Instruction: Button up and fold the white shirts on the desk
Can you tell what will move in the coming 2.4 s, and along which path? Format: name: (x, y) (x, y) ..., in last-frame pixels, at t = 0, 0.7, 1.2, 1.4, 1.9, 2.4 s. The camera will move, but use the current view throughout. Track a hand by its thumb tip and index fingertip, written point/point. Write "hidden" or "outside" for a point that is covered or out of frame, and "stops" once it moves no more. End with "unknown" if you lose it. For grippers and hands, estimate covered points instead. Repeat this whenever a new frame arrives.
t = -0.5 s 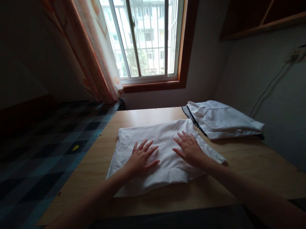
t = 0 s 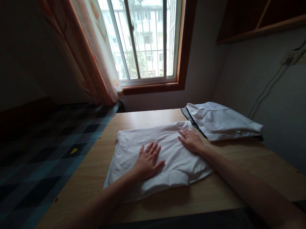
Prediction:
right hand: (179, 137)/(179, 131) (171, 128)/(174, 123) (178, 134)/(177, 128) (176, 153)/(173, 143) (199, 139)/(197, 134) (186, 131)/(186, 133)

